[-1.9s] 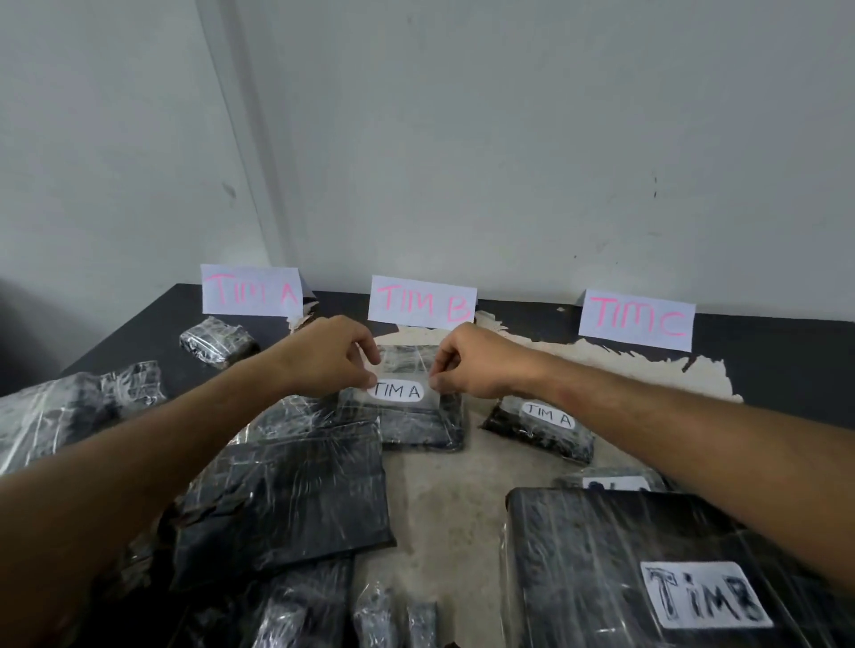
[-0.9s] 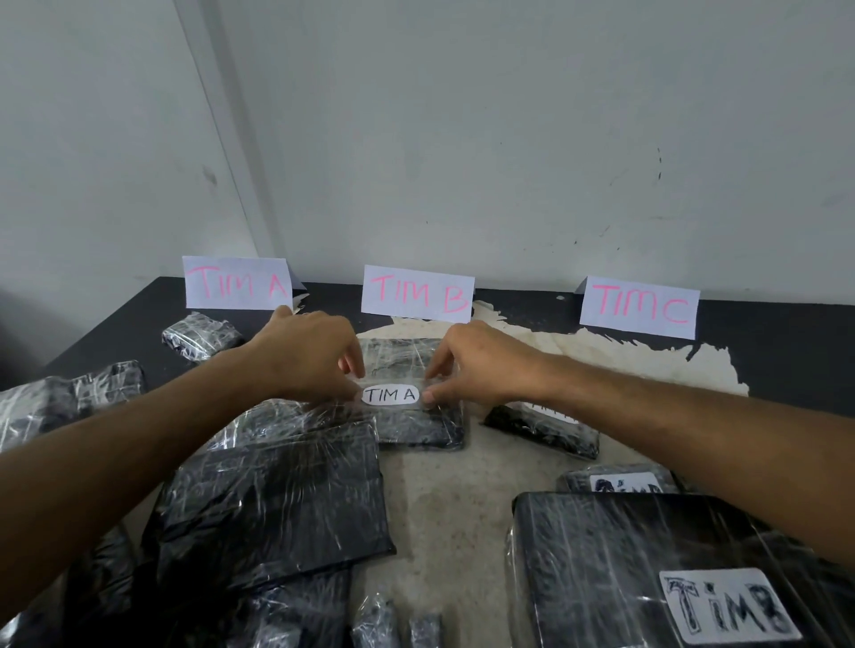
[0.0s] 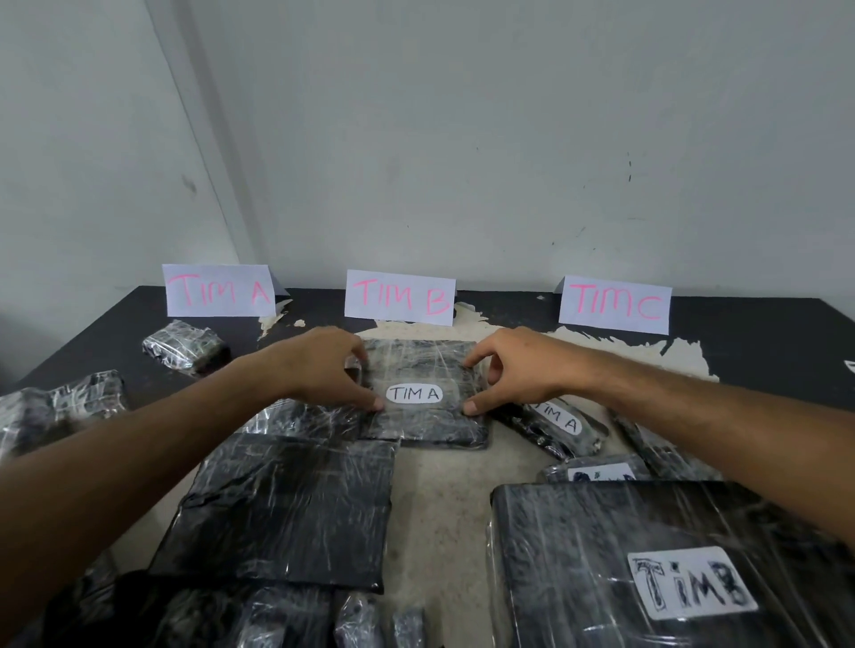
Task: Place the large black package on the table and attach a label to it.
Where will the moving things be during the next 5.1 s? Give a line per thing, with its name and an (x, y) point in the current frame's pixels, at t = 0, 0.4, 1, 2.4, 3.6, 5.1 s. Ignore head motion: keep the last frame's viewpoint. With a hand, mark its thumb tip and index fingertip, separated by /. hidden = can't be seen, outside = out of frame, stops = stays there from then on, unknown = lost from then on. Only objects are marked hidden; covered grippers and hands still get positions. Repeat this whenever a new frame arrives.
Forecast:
oval TIM C label on clear tape: hidden hidden hidden outside outside (255, 475)
left hand: (383, 400)/(367, 358) (336, 407)/(332, 371) (345, 421)/(350, 388) outside outside/(819, 357) (235, 459)/(254, 437)
right hand: (459, 404)/(457, 357) (466, 404)/(464, 357) (401, 426)/(399, 388) outside outside (309, 466)/(316, 469)

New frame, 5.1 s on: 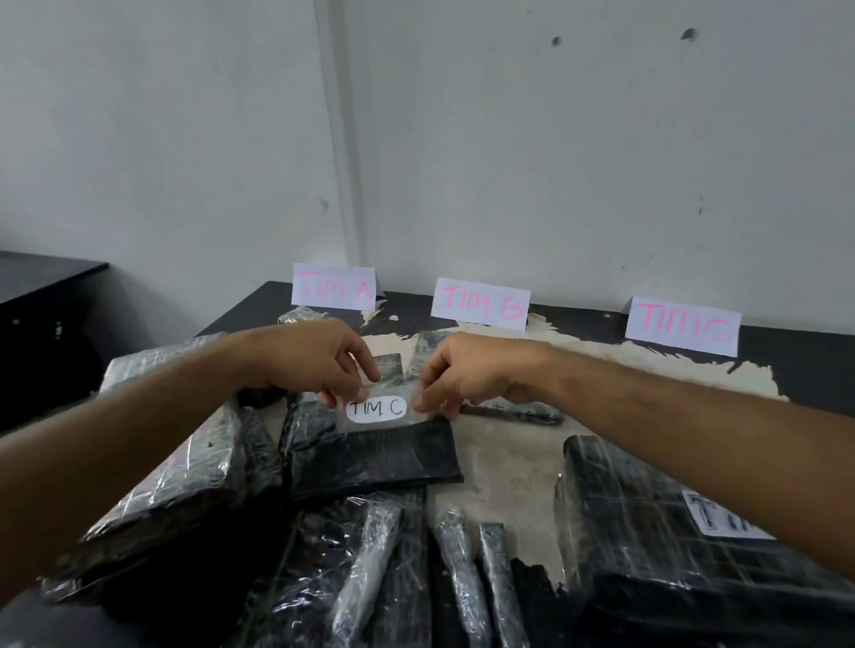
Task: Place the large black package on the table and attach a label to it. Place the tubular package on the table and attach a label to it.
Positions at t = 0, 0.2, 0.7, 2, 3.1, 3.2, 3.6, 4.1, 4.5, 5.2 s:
oval TIM C label on clear tape: (375, 409) (357, 424) (361, 433) (360, 438) (471, 410) (484, 414) (483, 422) stops
flat black plastic-wrapped package: (374, 438) (374, 438) (374, 438) (374, 438) (497, 415) (514, 418) (526, 423) stops
slim dark wrapped tubular package: (502, 585) (502, 585) (502, 585) (502, 585) (502, 585) (502, 585) (502, 585) (502, 599) (523, 593) (493, 442)
slim silvery wrapped tubular package: (462, 580) (462, 580) (462, 580) (462, 580) (462, 580) (462, 580) (462, 580) (462, 580) (451, 575) (450, 557)
left hand: (361, 396)/(374, 383) (340, 411)/(356, 395) (347, 422)/(345, 412) (331, 456)/(333, 426) (444, 451)/(462, 370) (458, 456)/(475, 374) (469, 460)/(490, 371) (470, 538)/(472, 499) (459, 533)/(467, 505) (505, 430)/(496, 414)
right hand: (416, 407)/(422, 409) (396, 418)/(404, 425) (395, 424)/(407, 427) (404, 440)/(404, 405) (529, 405)/(515, 375) (538, 408)/(524, 377) (527, 409)/(523, 370) (478, 546)/(491, 515) (477, 539)/(485, 507) (502, 403)/(505, 408)

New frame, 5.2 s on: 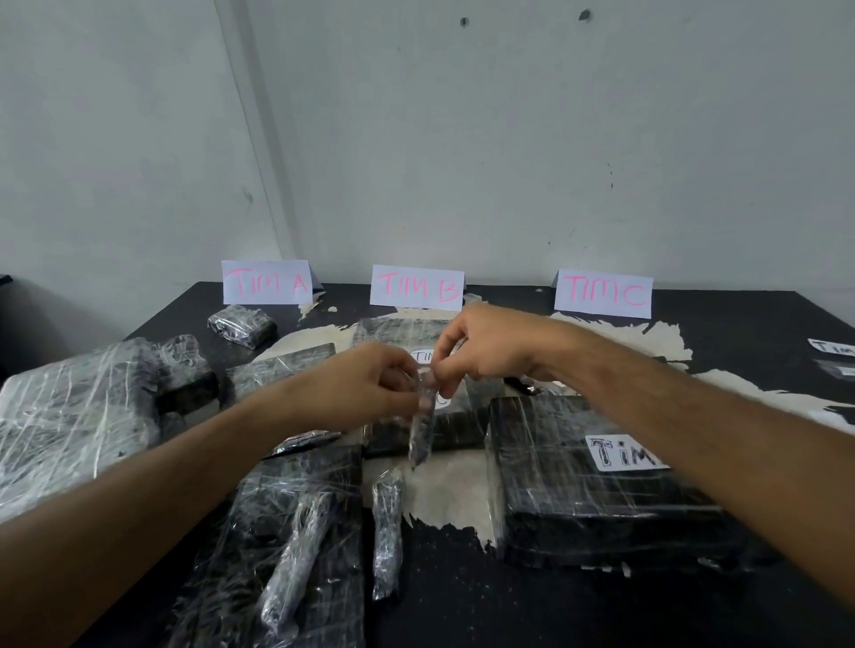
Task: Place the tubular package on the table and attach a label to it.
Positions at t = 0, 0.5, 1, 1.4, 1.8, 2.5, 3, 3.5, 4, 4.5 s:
slim dark wrapped tubular package: (423, 417) (500, 331) (620, 331) (717, 342) (735, 367) (736, 384) (744, 391) (748, 385) (752, 385) (753, 377)
small white square label: hidden hidden hidden outside outside outside (840, 407) (772, 363) (774, 362) (776, 349)
left hand: (433, 404)/(427, 390) (511, 330)/(525, 322) (634, 333)/(640, 343) (727, 351)/(726, 356) (747, 374)/(749, 380) (748, 394)/(750, 392) (749, 401)/(757, 398) (763, 397)/(767, 384) (765, 396)/(773, 382) (771, 341)/(770, 365)
right hand: (429, 378)/(433, 383) (529, 295)/(526, 302) (653, 309)/(651, 305) (804, 341)/(795, 347) outside outside (854, 401)/(846, 389) (781, 356)/(790, 348) (783, 355)/(790, 343) (788, 344)/(794, 334)

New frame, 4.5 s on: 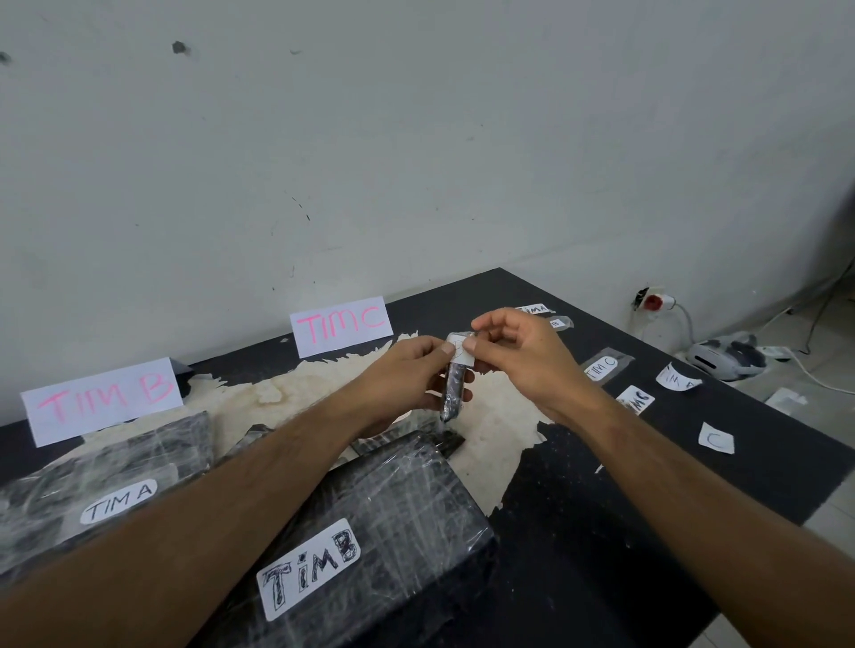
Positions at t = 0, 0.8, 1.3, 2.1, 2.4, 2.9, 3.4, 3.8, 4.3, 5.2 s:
slim dark wrapped tubular package: (456, 378) (451, 356) (445, 351) (452, 354) (448, 339) (212, 359) outside outside outside outside
small white square label: (460, 349) (449, 328) (444, 322) (448, 324) (439, 309) (217, 311) (35, 578) outside stops
left hand: (452, 345)/(463, 362) (438, 319)/(449, 342) (432, 315)/(451, 336) (443, 331)/(462, 337) (430, 326)/(448, 306) (224, 334)/(230, 303) (35, 605)/(37, 568) outside outside outside
right hand: (466, 342)/(470, 329) (460, 314)/(434, 325) (456, 322)/(432, 320) (462, 326)/(441, 314) (457, 315)/(440, 299) (214, 331)/(212, 312) (48, 608)/(60, 568) outside/(93, 596) (73, 617)/(87, 562) (94, 584)/(103, 546)

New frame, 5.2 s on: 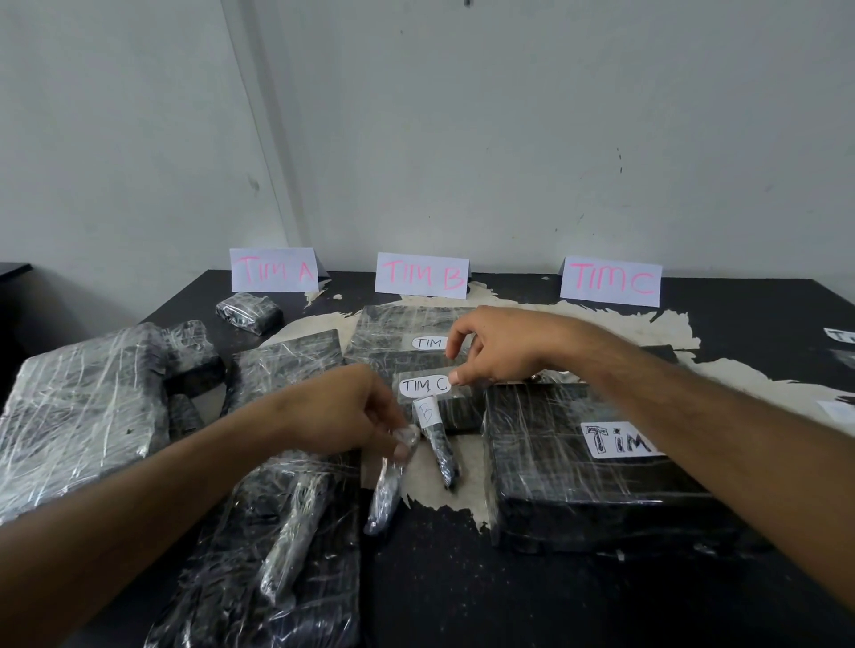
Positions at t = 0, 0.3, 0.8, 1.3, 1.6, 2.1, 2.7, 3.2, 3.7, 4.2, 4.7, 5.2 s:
slim silvery wrapped tubular package: (390, 481) (391, 440) (394, 428) (394, 428) (394, 428) (394, 428) (394, 428) (394, 428) (394, 428) (394, 428) (389, 444) (391, 445)
small white square label: (852, 412) (852, 412) (852, 412) (852, 412) (852, 412) (838, 409) (767, 327) (541, 296) (393, 391) (389, 407) stops
left hand: (410, 451)/(404, 434) (408, 410)/(391, 406) (513, 341)/(504, 345) (760, 366)/(737, 382) (757, 381)/(738, 395) (756, 382)/(735, 396) (734, 317)/(731, 323) (522, 294)/(517, 288) (388, 372)/(381, 379) (383, 402)/(377, 401) (385, 407)/(375, 395) (382, 420)/(379, 407)
right hand: (447, 380)/(449, 361) (449, 376)/(451, 359) (517, 346)/(524, 332) (815, 381)/(801, 391) (848, 408)/(842, 414) outside/(846, 416) (784, 313)/(773, 324) (543, 291)/(536, 284) (402, 382)/(399, 383) (400, 401)/(395, 393) (397, 405)/(401, 395) (402, 414)/(385, 392)

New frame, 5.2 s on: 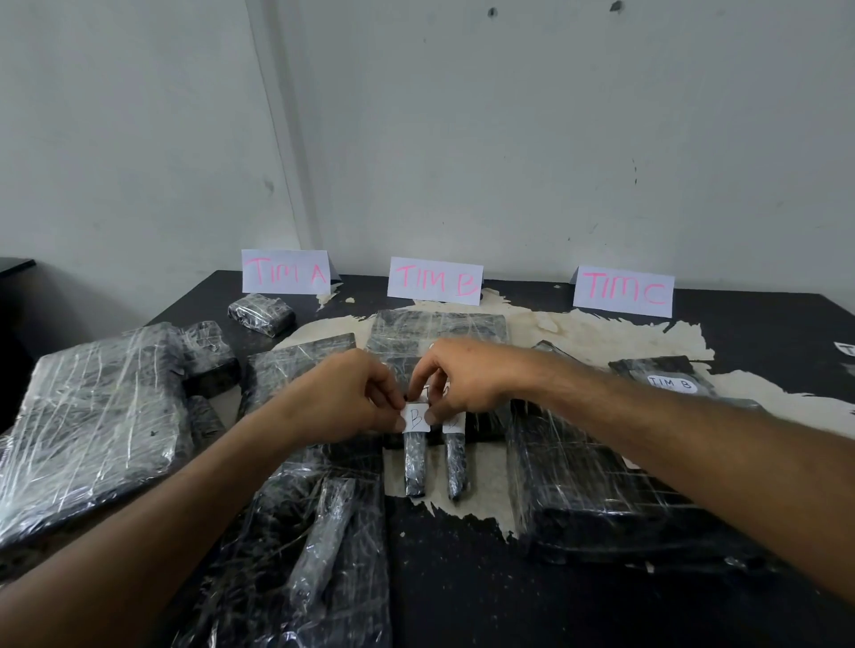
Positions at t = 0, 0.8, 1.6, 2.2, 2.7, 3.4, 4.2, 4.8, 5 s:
slim silvery wrapped tubular package: (415, 452) (419, 403) (433, 344) (425, 349) (419, 350) (416, 430) (415, 454) stops
thicker silvery wrapped tubular package: (321, 542) (321, 542) (321, 542) (321, 542) (321, 542) (321, 542) (342, 520) (509, 337) (614, 315)
small white square label: (415, 417) (418, 376) (434, 312) (426, 315) (422, 315) (416, 403) (417, 405) (419, 408) hidden
left hand: (404, 426)/(402, 412) (397, 391)/(414, 375) (418, 301)/(439, 312) (415, 312)/(441, 321) (410, 315)/(436, 327) (413, 386)/(404, 388) (363, 492)/(353, 474) (535, 312)/(520, 300) (639, 295)/(630, 286)
right hand: (425, 420)/(406, 397) (433, 377)/(421, 353) (443, 304)/(421, 296) (446, 314)/(422, 302) (436, 334)/(417, 304) (410, 395)/(412, 369) (361, 477)/(355, 453) (531, 307)/(519, 292) (638, 286)/(629, 273)

